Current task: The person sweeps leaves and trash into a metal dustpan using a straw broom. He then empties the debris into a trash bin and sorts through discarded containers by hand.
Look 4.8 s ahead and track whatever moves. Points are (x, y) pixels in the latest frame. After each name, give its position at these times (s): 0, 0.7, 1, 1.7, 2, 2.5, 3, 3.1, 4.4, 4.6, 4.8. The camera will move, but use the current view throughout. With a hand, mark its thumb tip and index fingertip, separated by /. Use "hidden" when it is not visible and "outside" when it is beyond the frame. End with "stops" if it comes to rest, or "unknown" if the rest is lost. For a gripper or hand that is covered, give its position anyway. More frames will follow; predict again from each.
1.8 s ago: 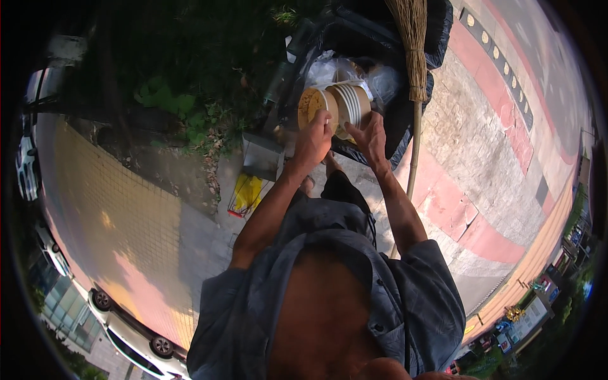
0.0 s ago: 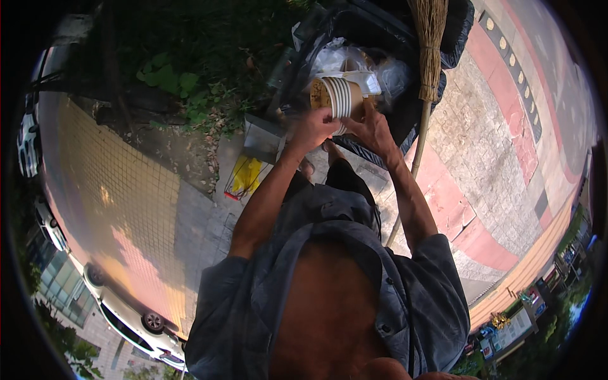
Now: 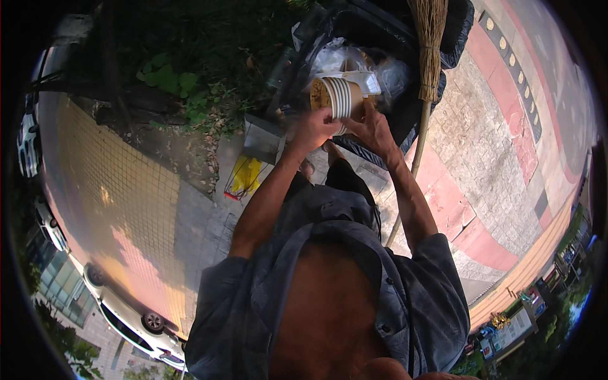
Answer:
stack of brown paper bowls: (336, 99) (350, 107) (364, 103) (332, 84) (319, 105) (310, 101) (308, 104) (326, 107) (336, 106) (334, 106) (340, 108)
left hand: (340, 123)/(335, 124) (325, 123)/(317, 121) (303, 116)/(304, 116) (317, 123)/(318, 121) (302, 137)/(304, 135) (309, 131)/(306, 127) (314, 120)/(313, 100) (320, 117)/(316, 97) (321, 116)/(317, 102) (320, 117)/(315, 103) (323, 114)/(320, 101)
right hand: (346, 123)/(356, 113) (366, 117)/(377, 102) (379, 114)/(390, 103) (389, 86)/(395, 74) (368, 119)/(373, 109) (369, 133)/(371, 126) (361, 125)/(378, 117) (361, 124)/(377, 117) (337, 122)/(358, 106) (339, 123)/(357, 108) (344, 125)/(359, 111)

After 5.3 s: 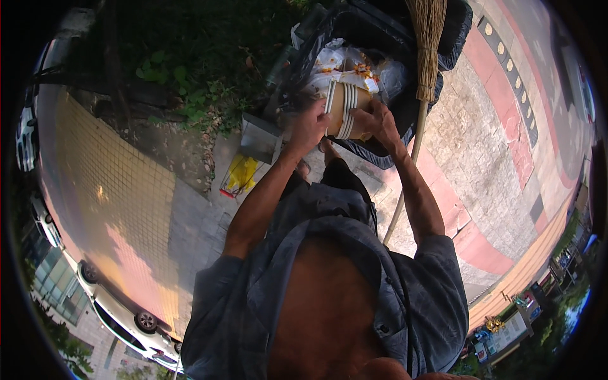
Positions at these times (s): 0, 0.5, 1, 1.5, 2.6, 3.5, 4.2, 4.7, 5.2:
stack of brown paper bowls: (347, 109) (348, 110) (346, 107) (346, 107) (311, 102) (325, 99) (336, 105) stops
left hand: (332, 117)/(328, 100) (333, 122)/(330, 103) (336, 122)/(338, 112) (342, 124)/(339, 117) (308, 115)/(305, 107) (318, 132)/(320, 124) (312, 118)/(312, 113) (316, 123)/(317, 118) (323, 126)/(321, 123)
right hand: (356, 113)/(362, 111) (367, 102)/(364, 105) (361, 105)/(359, 109) (357, 111)/(359, 107) (370, 119)/(380, 109) (359, 128)/(372, 119) (357, 109)/(374, 113) (335, 113)/(357, 103) (341, 120)/(360, 105)

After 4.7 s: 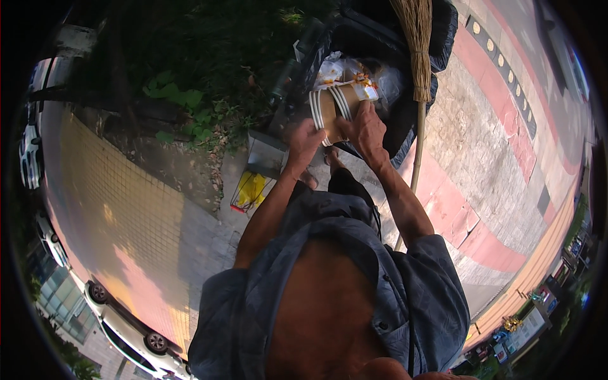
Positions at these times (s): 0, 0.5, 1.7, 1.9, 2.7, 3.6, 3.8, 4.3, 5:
stack of brown paper bowls: (333, 111) (337, 114) (330, 106) (325, 108) (328, 98) (318, 111) (331, 112) (329, 116) (320, 118)
left hand: (323, 130)/(323, 125) (330, 132)/(328, 130) (335, 130)/(325, 121) (321, 127)/(312, 121) (325, 134)/(328, 129) (319, 133)/(313, 126) (322, 129)/(319, 123) (321, 134)/(317, 133) (326, 130)/(321, 128)
right hand: (341, 119)/(360, 108) (346, 125)/(363, 110) (347, 123)/(357, 113) (363, 120)/(371, 115) (375, 133)/(379, 125) (369, 134)/(381, 129) (356, 126)/(368, 122) (342, 133)/(355, 120) (330, 139)/(343, 125)

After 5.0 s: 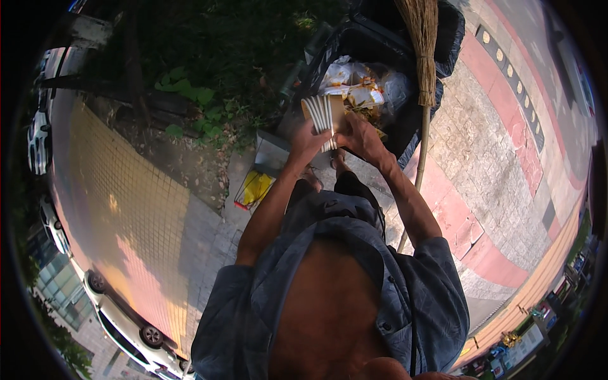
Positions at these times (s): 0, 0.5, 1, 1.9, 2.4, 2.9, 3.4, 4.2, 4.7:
stack of brown paper bowls: (324, 118) (327, 118) (314, 105) (326, 114) (340, 118) (332, 119) (321, 126) stops
left hand: (330, 130)/(325, 128) (322, 127)/(319, 120) (318, 124)/(312, 117) (322, 142)/(325, 139) (326, 129)/(328, 120) (311, 133)/(314, 132) (306, 137)/(305, 135) (307, 128)/(302, 126) (307, 130)/(300, 133)
right hand: (332, 138)/(346, 126) (350, 129)/(360, 112) (373, 129)/(383, 115) (374, 149)/(378, 141) (365, 134)/(375, 124) (338, 151)/(335, 134) (349, 117)/(349, 112) (349, 113)/(349, 120) (348, 113)/(347, 123)

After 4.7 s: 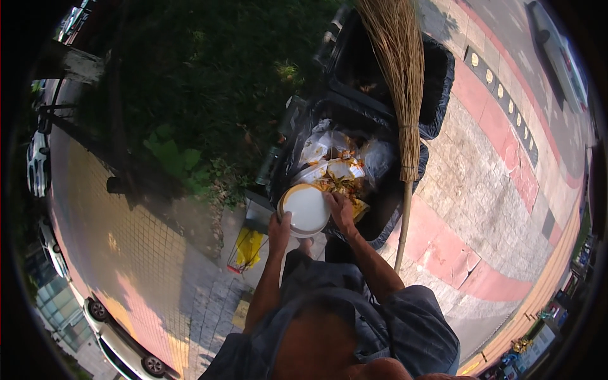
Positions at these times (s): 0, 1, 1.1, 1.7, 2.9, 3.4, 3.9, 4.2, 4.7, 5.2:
stack of brown paper bowls: (304, 210) (291, 202) (292, 200) (283, 210) (257, 242) (279, 235) (291, 266) (290, 276) (280, 287) (279, 277)
yellow plastic bag: (249, 247) (249, 247) (249, 247) (249, 247) (249, 247) (249, 247) (249, 247) (249, 244) (238, 255) (252, 268)
left hand: (287, 213)/(282, 211) (275, 211)/(278, 206) (275, 211)/(278, 205) (281, 225)/(264, 219) (285, 276)/(276, 264) (264, 303)/(256, 298) (247, 268)/(238, 263) (246, 257)/(244, 254) (236, 268)/(236, 264) (257, 281)/(257, 281)
right hand: (327, 194)/(327, 201) (311, 184)/(313, 182) (313, 183)/(314, 182) (313, 210)/(316, 201) (272, 233)/(273, 232) (286, 229)/(290, 228) (294, 260)/(300, 260) (291, 272)/(298, 267) (280, 279)/(284, 278) (286, 275)/(288, 279)

